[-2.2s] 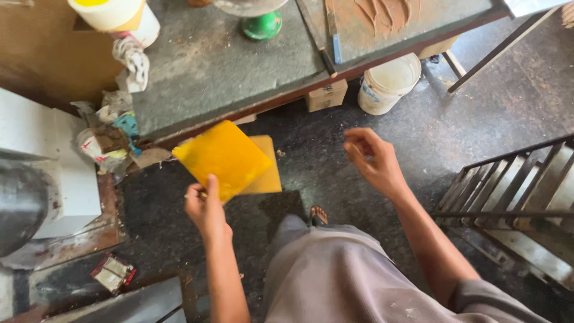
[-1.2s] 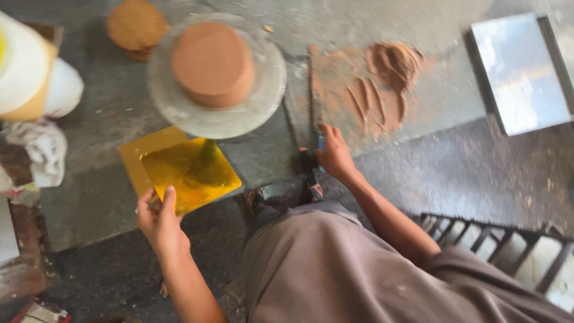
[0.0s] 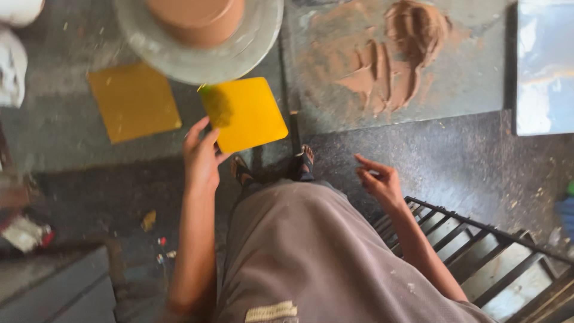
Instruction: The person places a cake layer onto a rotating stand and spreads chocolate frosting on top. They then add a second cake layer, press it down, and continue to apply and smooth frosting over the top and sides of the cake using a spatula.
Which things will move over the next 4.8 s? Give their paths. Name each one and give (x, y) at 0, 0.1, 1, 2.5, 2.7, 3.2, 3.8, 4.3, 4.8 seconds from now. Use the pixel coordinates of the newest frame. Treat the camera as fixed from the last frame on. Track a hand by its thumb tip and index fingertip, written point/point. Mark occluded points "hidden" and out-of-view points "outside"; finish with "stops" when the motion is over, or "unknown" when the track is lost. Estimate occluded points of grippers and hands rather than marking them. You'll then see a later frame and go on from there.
gold square cake board with rounded corners: (244, 114) (244, 116) (234, 130) (165, 73) (158, 77) (145, 99) (168, 112) (140, 102) (148, 102)
long metal spatula with blue handle: (319, 136) (319, 141) (353, 132) (284, 57) (266, 73) (253, 89) outside (332, 28) (327, 20)
round chocolate-frosted cake: (196, 13) (196, 13) (196, 13) (134, 23) (107, 69) (96, 110) (117, 141) (88, 131) (99, 121)
left hand: (215, 129)/(210, 117) (218, 131)/(214, 120) (217, 137)/(209, 132) (108, 93)/(143, 59) (98, 101)/(133, 61) (97, 134)/(117, 90) (112, 143)/(146, 101) (76, 147)/(114, 95) (83, 148)/(124, 96)
right hand: (357, 169)/(357, 153) (342, 176)/(338, 161) (362, 171)/(358, 150) (252, 92)/(256, 58) (239, 113)/(238, 83) (215, 128)/(210, 101) (292, 4)/outside (310, 80)/(316, 46) (301, 77)/(306, 41)

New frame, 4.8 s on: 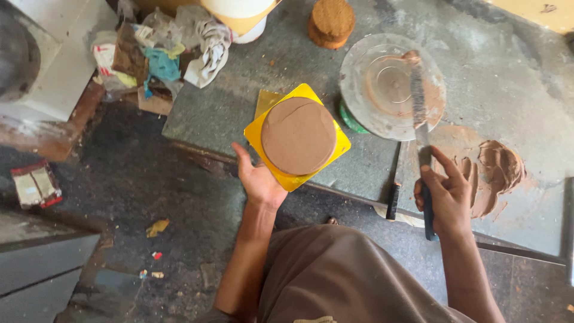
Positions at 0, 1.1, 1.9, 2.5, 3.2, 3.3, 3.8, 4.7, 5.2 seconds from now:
gold square cake board with rounded corners: (298, 137) (185, 137) (191, 124) (249, 106) (247, 112) (226, 116) (190, 128) (195, 149) (195, 149)
long metal spatula with blue handle: (422, 142) (431, 160) (403, 154) (400, 151) (407, 164) (414, 162) (434, 152) (441, 154) (436, 163)
round chocolate-frosted cake: (299, 136) (178, 130) (177, 123) (230, 108) (231, 109) (211, 114) (182, 121) (195, 144) (195, 144)
left hand: (232, 147)/(279, 126) (172, 184)/(180, 187) (198, 155)/(195, 152) (243, 153)/(236, 142) (236, 149)/(232, 144) (217, 151)/(214, 148) (187, 162)/(179, 159) (305, 47)/(295, 57) unknown
right hand: (424, 169)/(430, 149) (428, 188)/(434, 172) (406, 185)/(410, 165) (403, 185)/(408, 166) (410, 194)/(415, 177) (416, 194)/(421, 176) (438, 184)/(441, 167) (453, 188)/(456, 172) (434, 190)/(442, 177)

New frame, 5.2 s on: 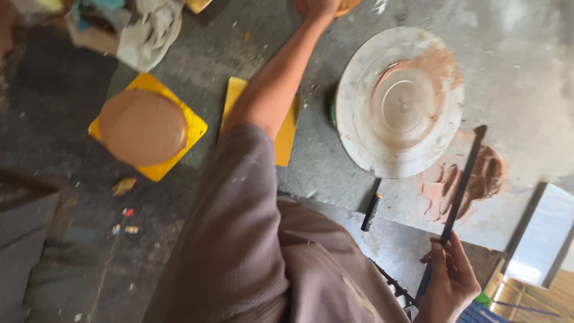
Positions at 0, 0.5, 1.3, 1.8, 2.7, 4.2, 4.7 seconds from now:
long metal spatula with blue handle: (454, 211) (461, 213) (496, 231) (489, 233) (482, 234) (428, 216) (429, 212)
round golden sponge cake layer: hidden hidden (433, 231) (426, 156) (447, 153) (411, 128) (411, 128)
round metal cake turntable with green base: (400, 102) (400, 102) (400, 102) (400, 102) (400, 102) (382, 104) (400, 115)
right hand: (436, 245)/(452, 230) (444, 245)/(461, 232) (474, 263)/(487, 250) (466, 262)/(477, 251) (464, 264)/(475, 253) (421, 241)/(430, 224) (437, 262)/(440, 240)

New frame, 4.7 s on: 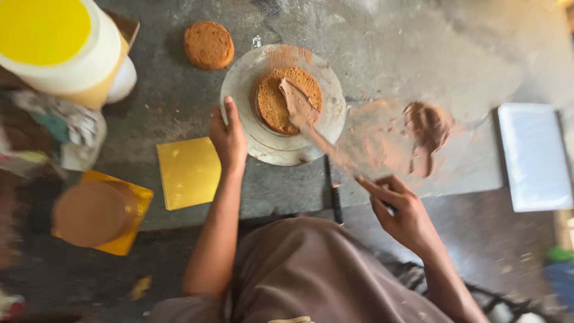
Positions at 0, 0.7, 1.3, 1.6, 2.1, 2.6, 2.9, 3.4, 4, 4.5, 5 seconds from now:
long metal spatula with blue handle: (341, 160) (350, 133) (329, 147) (363, 148) (394, 148) (381, 134) (336, 133) (347, 130) (339, 140) (388, 164) (402, 166)
round golden sponge cake layer: (209, 46) (209, 46) (209, 46) (209, 46) (209, 46) (209, 46) (209, 46) (209, 46) (209, 46) (209, 46) (216, 56)
round metal cake turntable with green base: (283, 105) (286, 113) (287, 110) (286, 109) (287, 117) (292, 111) (291, 112) (291, 113) (288, 112) (293, 113) (292, 117)
left hand: (228, 99)/(232, 108) (232, 98)/(239, 109) (230, 94)/(236, 108) (230, 92)/(235, 108) (231, 88)/(232, 103) (238, 98)/(241, 113) (248, 124)/(245, 120) (241, 115)/(246, 128) (232, 109)/(238, 126) (228, 107)/(233, 114) (223, 53)/(197, 59)
right hand: (375, 197)/(362, 176) (371, 159)/(363, 148) (351, 175)/(343, 156) (376, 166)/(366, 154) (407, 166)/(399, 152) (392, 160)/(391, 141) (354, 159)/(348, 140) (368, 156)/(362, 138) (359, 166)/(353, 146) (399, 198)/(399, 174) (406, 205)/(411, 184)

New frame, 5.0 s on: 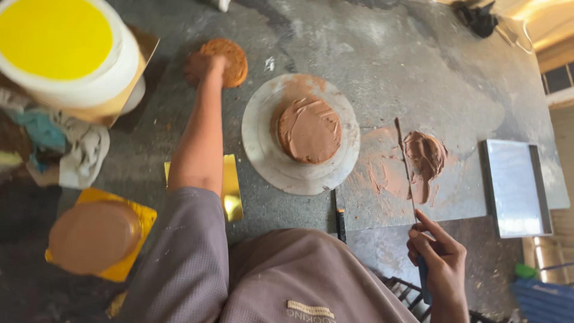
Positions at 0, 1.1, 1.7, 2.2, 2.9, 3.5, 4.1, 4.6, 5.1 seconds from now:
long metal spatula with blue handle: (412, 197) (409, 222) (409, 217) (406, 219) (408, 218) (396, 197) (375, 153) (371, 143) (374, 133)
round golden sponge cake layer: (222, 63) (235, 55) (250, 76) (338, 134) (330, 139) (323, 138) (334, 150) (316, 155) (314, 161)
left hand: (229, 60)/(200, 62) (231, 66)/(200, 42) (244, 73)/(218, 53) (332, 121)/(307, 102) (320, 132)/(297, 115) (360, 126)/(357, 94) (312, 134)/(278, 86) (309, 201)/(273, 153) (303, 187)/(277, 165)
right hand: (414, 238)/(419, 216) (406, 253)/(410, 228) (407, 242)/(409, 218) (405, 245)/(406, 221) (404, 243)/(407, 221) (395, 224)/(396, 203) (371, 171)/(370, 156) (349, 176)/(355, 166) (350, 171)/(355, 158)

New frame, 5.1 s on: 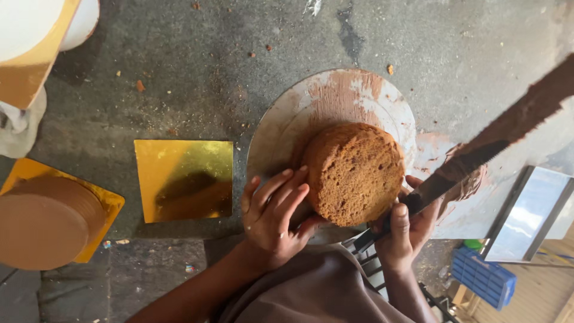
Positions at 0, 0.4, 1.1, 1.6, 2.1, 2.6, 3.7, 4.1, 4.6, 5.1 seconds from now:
long metal spatula with blue handle: (466, 161) (439, 148) (470, 200) (497, 220) (416, 247) (449, 223) (411, 221) (423, 227) (398, 214) (382, 212)
round golden sponge cake layer: (356, 174) (354, 155) (355, 145) (319, 126) (297, 95) stops
round metal cake turntable with green base: (332, 154) (332, 154) (332, 154) (332, 154) (332, 154) (329, 156) (333, 157) (325, 137) (299, 141) (294, 138)
left hand: (330, 216)/(303, 184) (352, 220)/(317, 182) (456, 205)/(464, 156) (427, 206)/(415, 175) (427, 204)/(427, 160) (278, 126)/(262, 101) (282, 133)/(259, 104) (266, 117)/(250, 93) (243, 114)/(229, 103) (227, 120)/(221, 102)
right hand: (403, 207)/(414, 178) (408, 187)/(419, 166) (445, 216)/(461, 198) (472, 237)/(479, 221) (397, 262)/(412, 257) (432, 236)/(444, 226) (408, 235)/(416, 218) (413, 250)/(427, 242) (388, 233)/(401, 222) (366, 235)/(372, 225)

